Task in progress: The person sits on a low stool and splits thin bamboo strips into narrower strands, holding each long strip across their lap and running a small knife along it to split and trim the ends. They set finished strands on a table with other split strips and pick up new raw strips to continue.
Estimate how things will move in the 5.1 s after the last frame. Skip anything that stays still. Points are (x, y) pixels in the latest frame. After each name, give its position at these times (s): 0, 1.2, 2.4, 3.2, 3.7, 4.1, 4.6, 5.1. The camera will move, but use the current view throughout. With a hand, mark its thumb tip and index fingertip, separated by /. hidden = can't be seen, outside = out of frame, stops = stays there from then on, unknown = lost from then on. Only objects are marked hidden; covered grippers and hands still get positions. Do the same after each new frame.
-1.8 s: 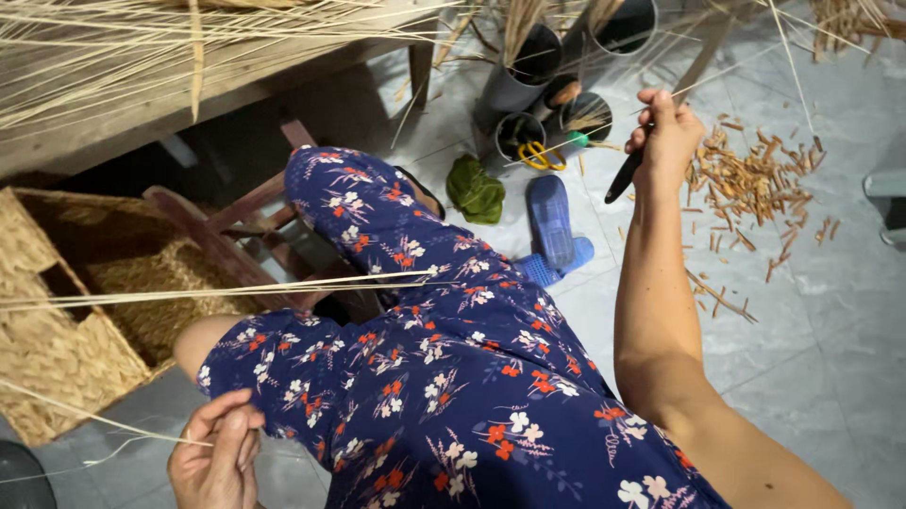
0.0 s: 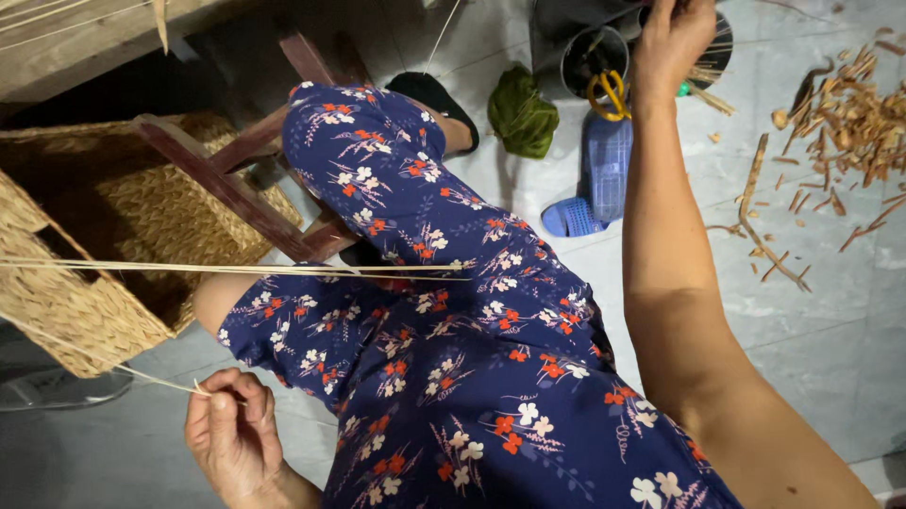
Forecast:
knife with red and black handle: hidden (365, 271) (308, 226) (317, 236) (329, 379) (323, 382) (306, 386) (311, 291)
long thin bamboo strip: (113, 365) (302, 200) (272, 269) outside outside (240, 450) (281, 354) (271, 300)
left hand: (219, 398)/(233, 380) (315, 303)/(317, 289) (302, 347)/(302, 331) (216, 477)/(213, 473) (236, 422)/(228, 417) (291, 393)/(293, 375) (292, 364)/(294, 349) (278, 314)/(294, 305)
right hand: outside (373, 288)/(322, 233) (288, 229)/(249, 203) (299, 241)/(266, 220) (344, 402)/(275, 351) (335, 392)/(278, 364) (324, 386)/(269, 359) (332, 305)/(276, 260)

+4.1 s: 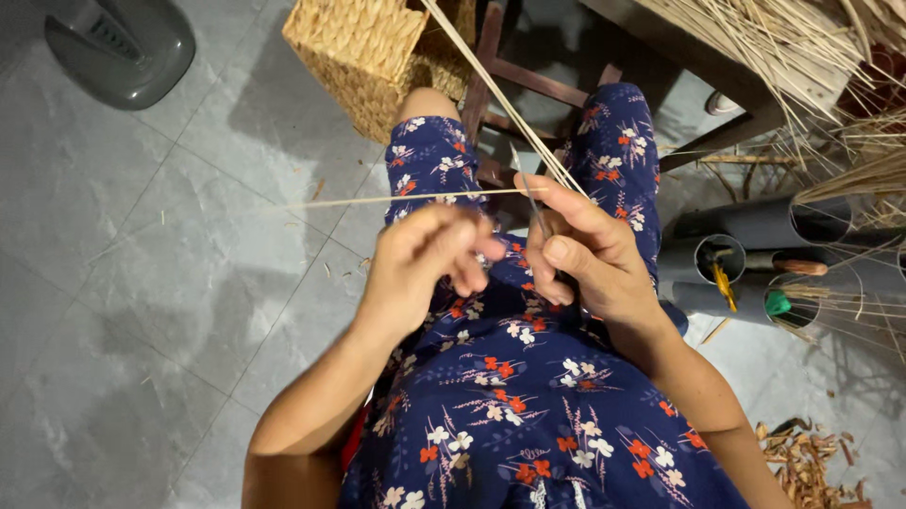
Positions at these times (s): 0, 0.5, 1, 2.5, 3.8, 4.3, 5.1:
knife with red and black handle: (542, 226) (520, 215) (545, 181) (479, 236) (601, 206) (622, 220) (596, 229)
long thin bamboo strip: (382, 199) (442, 198) (483, 160) (455, 173) (551, 177) (538, 199) (522, 210)
left hand: (461, 217)/(475, 209) (440, 213)/(450, 208) (485, 171)/(480, 186) (451, 171)/(458, 197) (556, 179)/(571, 162) (548, 198)/(565, 167) (551, 200)/(566, 169)
right hand: (553, 241)/(524, 176) (521, 234)/(536, 162) (530, 211)/(564, 135) (619, 222)/(623, 207) (604, 229)/(603, 177) (651, 223)/(595, 171) (629, 231)/(572, 179)

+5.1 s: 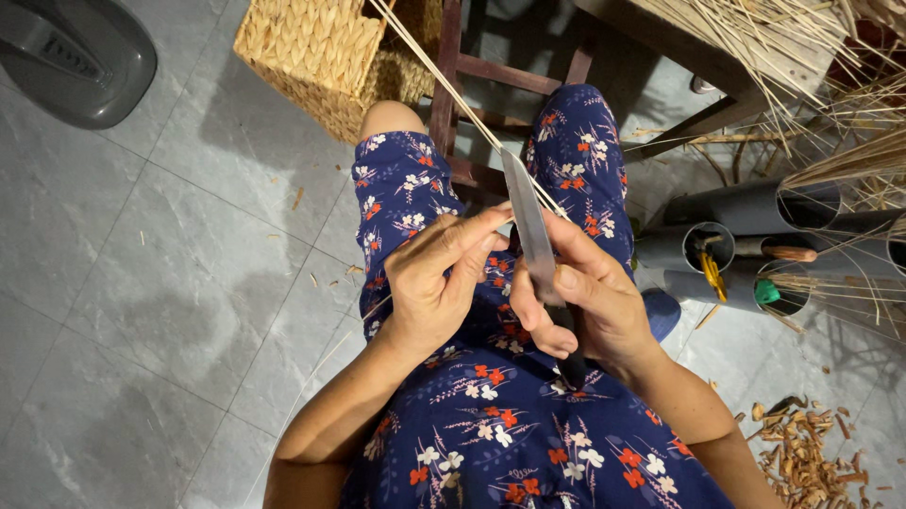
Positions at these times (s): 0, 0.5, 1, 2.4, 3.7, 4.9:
left hand: (492, 233)/(502, 202) (493, 234)/(504, 202) (491, 233)/(504, 202) (491, 233)/(503, 204) (488, 228)/(492, 209) (486, 236)/(490, 218)
right hand: (570, 268)/(517, 204) (570, 269)/(518, 210) (570, 271)/(515, 213) (568, 270)/(522, 213) (551, 269)/(511, 210) (561, 265)/(526, 213)

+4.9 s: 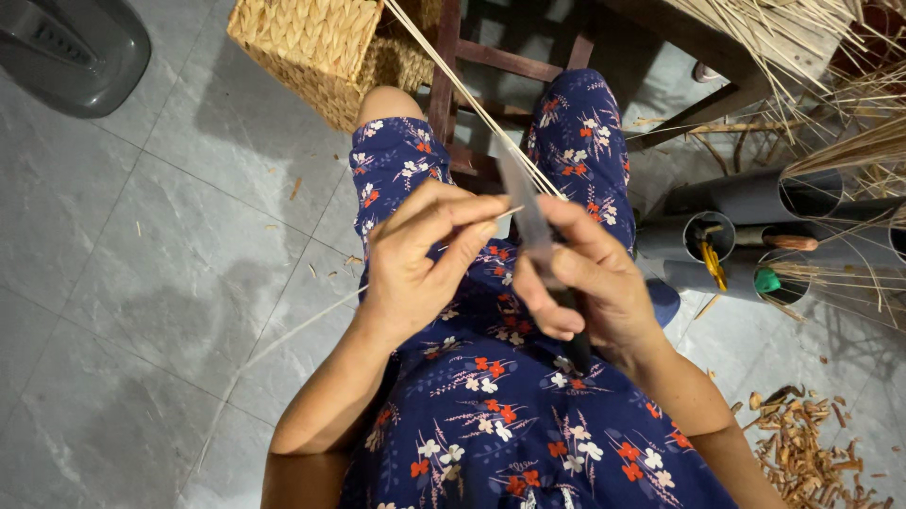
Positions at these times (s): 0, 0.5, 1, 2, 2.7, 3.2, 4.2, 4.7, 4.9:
knife with red and black handle: (538, 247) (540, 248) (529, 247) (513, 252) (527, 241) (515, 248) (511, 242) (523, 235) (518, 231)
long thin bamboo strip: (467, 233) (482, 224) (479, 219) (486, 220) (485, 219) (491, 220) (490, 213) (492, 207) (495, 203)
left hand: (489, 222)/(493, 204) (486, 225)/(491, 215) (477, 218)/(482, 221) (482, 215)/(485, 218) (478, 221)/(479, 221) (484, 215)/(483, 218) (482, 210)/(485, 213) (484, 204)/(484, 211) (487, 201)/(487, 205)
right hand: (565, 252)/(529, 199) (565, 246)/(526, 197) (548, 243)/(506, 199) (533, 247)/(499, 202) (541, 245)/(510, 199) (533, 241)/(499, 199) (527, 240)/(495, 202) (537, 231)/(511, 207) (532, 227)/(508, 207)

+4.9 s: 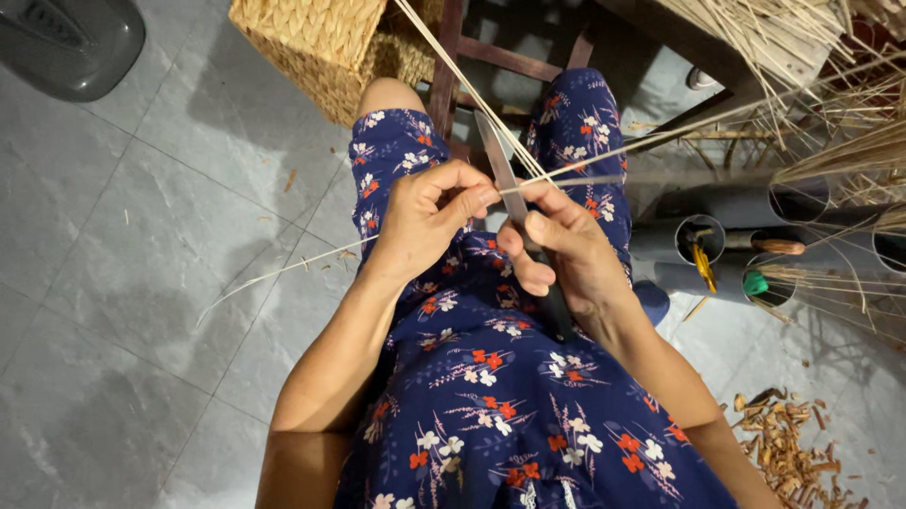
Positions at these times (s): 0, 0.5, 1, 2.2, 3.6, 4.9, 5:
knife with red and black handle: (521, 222) (541, 213) (540, 211) (533, 209) (538, 199) (540, 200) (518, 215)
right hand: (536, 217)/(511, 199) (554, 203)/(530, 184) (551, 202)/(530, 188) (537, 197)/(516, 190) (546, 188)/(529, 182) (544, 188)/(522, 185) (526, 193)/(509, 192)

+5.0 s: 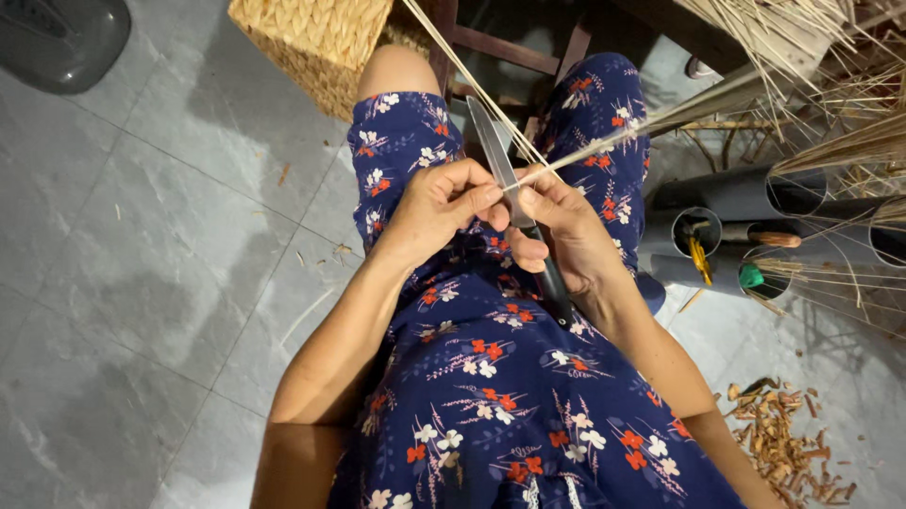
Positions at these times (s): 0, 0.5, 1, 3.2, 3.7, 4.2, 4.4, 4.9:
knife with red and black handle: (518, 209) (539, 195) (541, 197) (511, 150) (517, 156) (733, 152) (874, 189) outside
long thin bamboo strip: (510, 187) (517, 181) (554, 164) hidden (451, 41) (427, 76) (402, 105) (390, 120)
thin split bamboo strand: hidden hidden hidden hidden (481, 94) (649, 32) outside outside
right hand: (527, 188)/(509, 186) (555, 176)/(535, 181) (556, 178)/(535, 185) (494, 146)/(483, 104) (492, 160)/(492, 110) (712, 128)/(683, 116) outside/(891, 127) outside

